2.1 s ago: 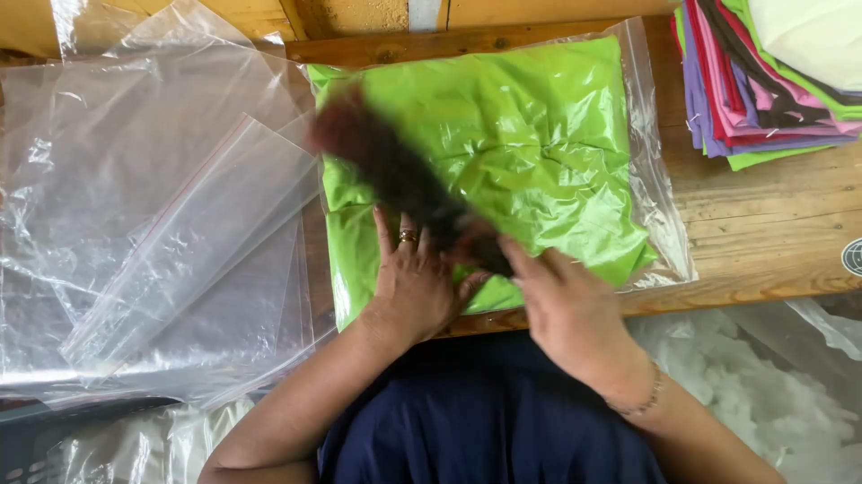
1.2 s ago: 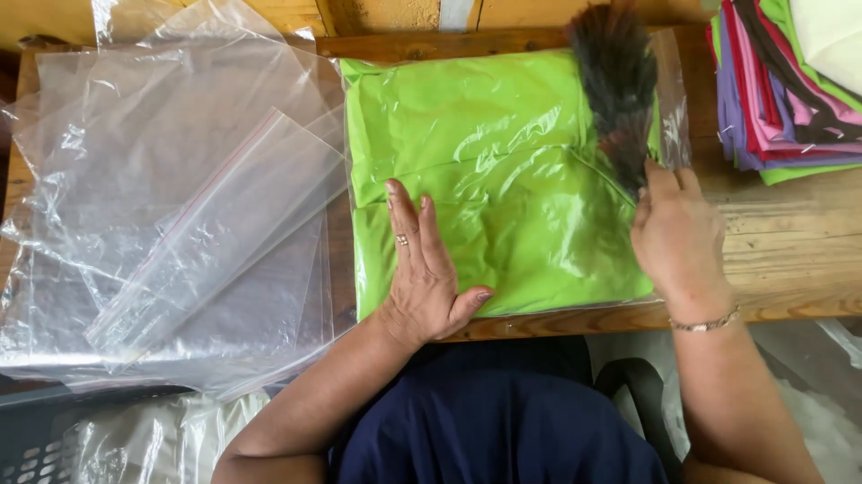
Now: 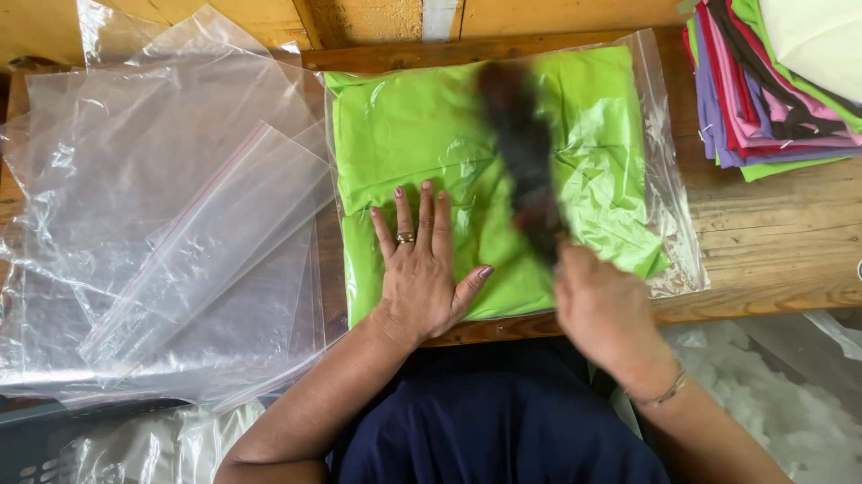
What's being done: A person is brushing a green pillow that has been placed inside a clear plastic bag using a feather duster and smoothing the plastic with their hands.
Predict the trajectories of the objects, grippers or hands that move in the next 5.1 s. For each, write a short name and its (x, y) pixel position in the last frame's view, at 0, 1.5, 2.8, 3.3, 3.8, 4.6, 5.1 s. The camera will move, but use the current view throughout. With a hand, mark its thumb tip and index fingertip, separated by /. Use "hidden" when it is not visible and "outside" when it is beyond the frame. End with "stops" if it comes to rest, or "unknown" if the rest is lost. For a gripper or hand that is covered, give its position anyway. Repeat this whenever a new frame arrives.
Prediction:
green pillow in clear plastic bag: (496, 186) (495, 184) (498, 191) (493, 189) (492, 191) (491, 191) (504, 168)
dark feather duster: (523, 161) (664, 133) (552, 129) (611, 134) (616, 150) (656, 314) (583, 281)
left hand: (491, 267)/(440, 194) (497, 268)/(441, 192) (491, 285)/(421, 193) (496, 263)/(452, 202) (482, 285)/(458, 225) (492, 117)/(461, 67) (519, 87)/(496, 64)
right hand: (563, 271)/(564, 256) (675, 237)/(680, 231) (564, 239)/(574, 201) (641, 240)/(639, 208) (659, 255)/(655, 225) (839, 404)/(795, 356) (717, 367)/(687, 321)

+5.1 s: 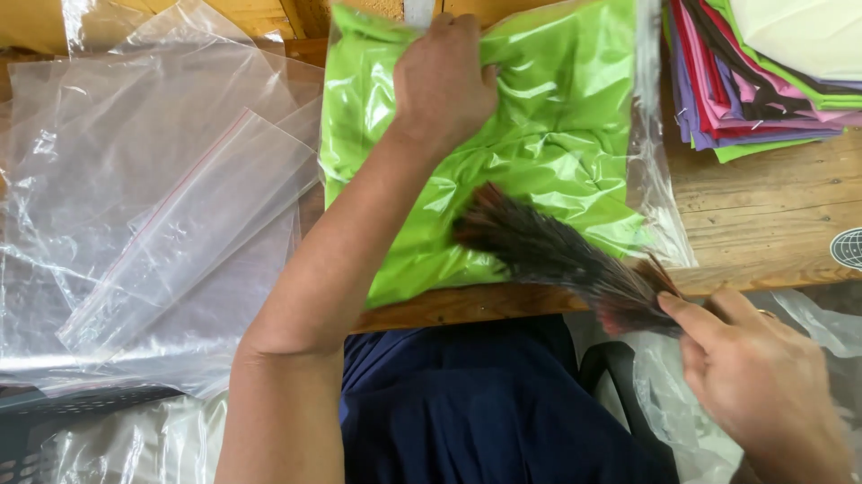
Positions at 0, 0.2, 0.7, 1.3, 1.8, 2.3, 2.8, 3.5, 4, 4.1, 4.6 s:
green pillow in clear plastic bag: (485, 151) (515, 87) (513, 152) (504, 179) stops
dark feather duster: (566, 262) (576, 200) (609, 274) (642, 114) (605, 121) (583, 118) (515, 126) (629, 132) (631, 144) (613, 144) (558, 113)
left hand: (497, 71)/(474, 48) (542, 84)/(528, 67) (461, 242)/(465, 154) (529, 270)/(501, 235) (500, 222)/(477, 163) (486, 217)/(439, 151) (490, 235)/(437, 145) (502, 226)/(465, 151) (505, 228)/(466, 155) (505, 227)/(463, 152) (495, 234)/(443, 151)
right hand: (695, 341)/(665, 297) (665, 275)/(647, 235) (669, 303)/(645, 276) (686, 246)/(696, 217) (632, 213)/(638, 189) (602, 212)/(612, 183) (556, 232)/(561, 194) (635, 237)/(643, 205) (646, 250)/(650, 218) (618, 250)/(623, 220) (567, 213)/(574, 185)

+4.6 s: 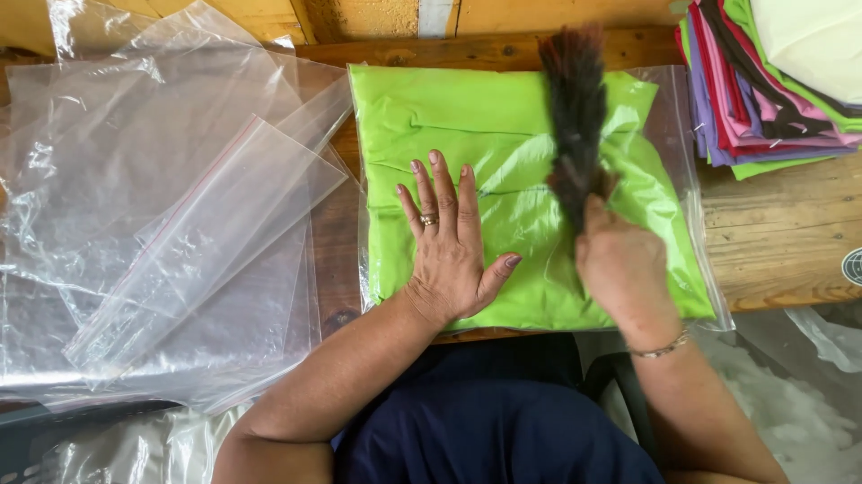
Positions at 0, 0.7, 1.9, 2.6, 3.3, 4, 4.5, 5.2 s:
dark feather duster: (576, 128) (545, 158) (600, 139) (513, 199) (550, 177) (662, 140) (615, 79) (512, 147)
left hand: (518, 257)/(465, 171) (522, 247)/(477, 170) (521, 247)/(480, 178) (511, 252)/(479, 205) (517, 247)/(476, 180) (503, 229)/(481, 208) (475, 218)/(474, 228) (502, 254)/(487, 195)
right hand: (583, 229)/(590, 201) (574, 277)/(572, 238) (619, 250)/(621, 217) (579, 315)/(572, 276) (602, 288)/(601, 250) (659, 242)/(679, 230) (665, 202)/(675, 175) (559, 235)/(561, 205)

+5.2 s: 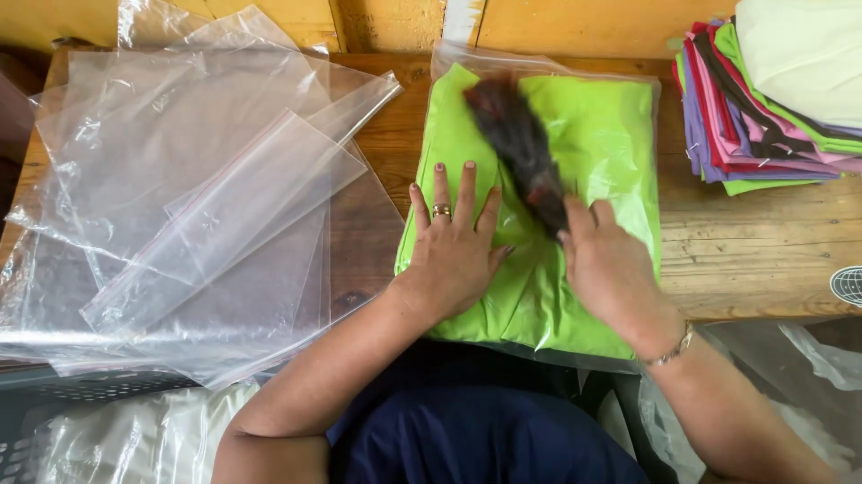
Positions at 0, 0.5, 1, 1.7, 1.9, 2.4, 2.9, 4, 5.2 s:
green pillow in clear plastic bag: (536, 208) (524, 208) (512, 209) (518, 200) (514, 205) (516, 203) (520, 203) (496, 190) (482, 190)
dark feather duster: (520, 151) (572, 154) (607, 134) (486, 166) (599, 133) (623, 144) (652, 143) (683, 159) (683, 159)
left hand: (507, 246)/(495, 192) (502, 260)/(479, 205) (530, 245)/(492, 180) (513, 253)/(492, 200) (524, 247)/(499, 193) (525, 247)/(500, 192) (525, 247)/(505, 187) (451, 166)/(459, 159) (539, 245)/(531, 186)
right hand: (561, 233)/(564, 208) (588, 261)/(593, 222) (614, 220)/(623, 188) (540, 276)/(526, 230) (607, 236)/(616, 200) (624, 240)/(637, 209) (649, 220)/(658, 198) (511, 339)/(508, 320) (628, 225)/(625, 235)

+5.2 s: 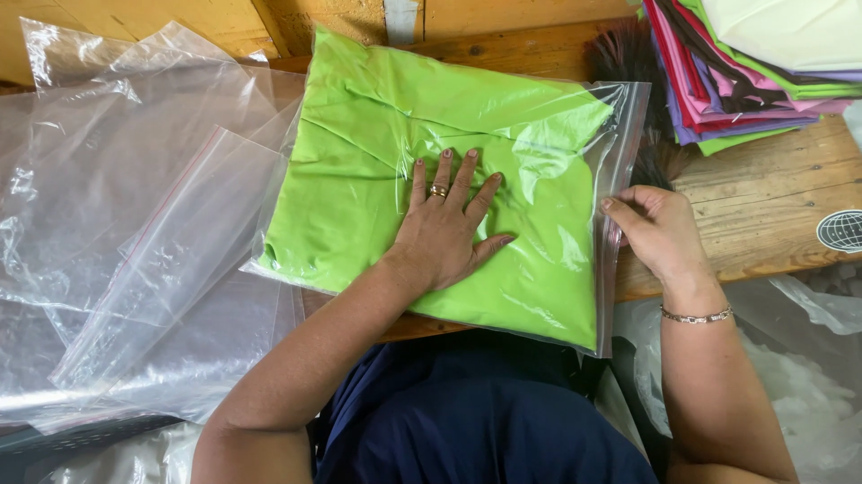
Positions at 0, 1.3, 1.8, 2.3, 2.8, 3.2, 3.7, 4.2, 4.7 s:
right hand: (602, 202)/(600, 213) (609, 168)/(606, 175) (610, 205)/(608, 209) (605, 220)/(601, 228) (617, 222)/(612, 231) (614, 209)/(609, 215) (606, 230)/(606, 224) (612, 248)/(605, 252) (604, 302)/(597, 291)

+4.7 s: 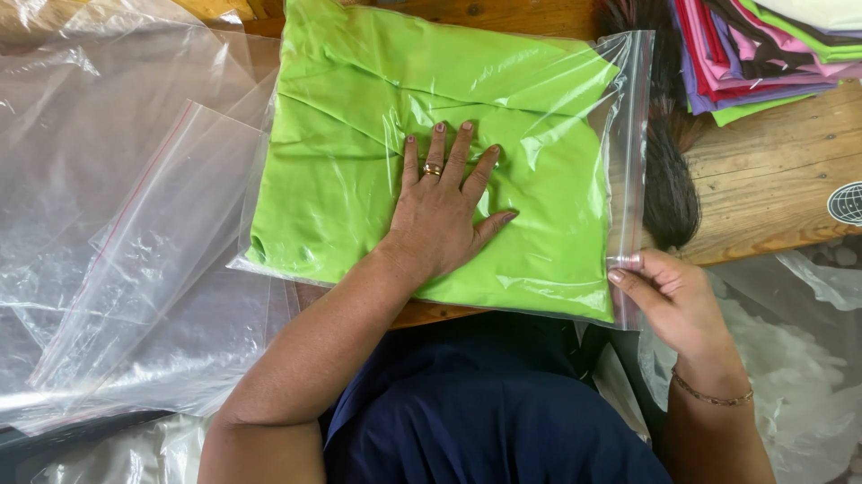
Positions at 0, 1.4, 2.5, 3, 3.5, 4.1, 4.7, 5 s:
green pillow in clear plastic bag: (442, 157) (444, 159) (445, 157) (440, 152) (443, 151) (487, 152) (502, 153) (505, 143)
dark feather duster: (663, 116) (663, 116) (663, 116) (660, 80) (479, 115) (508, 123) (593, 97) (410, 140)
left hand: (514, 212)/(495, 146) (515, 206)/(491, 141) (515, 206)/(492, 141) (522, 194)/(497, 131) (479, 206)/(466, 183) (489, 212)/(480, 162) (485, 194)/(449, 129) (481, 214)/(451, 152)
right hand: (613, 281)/(606, 270) (628, 74)/(623, 81) (635, 52)/(626, 63) (659, 186)/(678, 165) (547, 240)/(535, 188) (563, 219)/(551, 178) (621, 182)/(616, 153) (498, 242)/(481, 207)

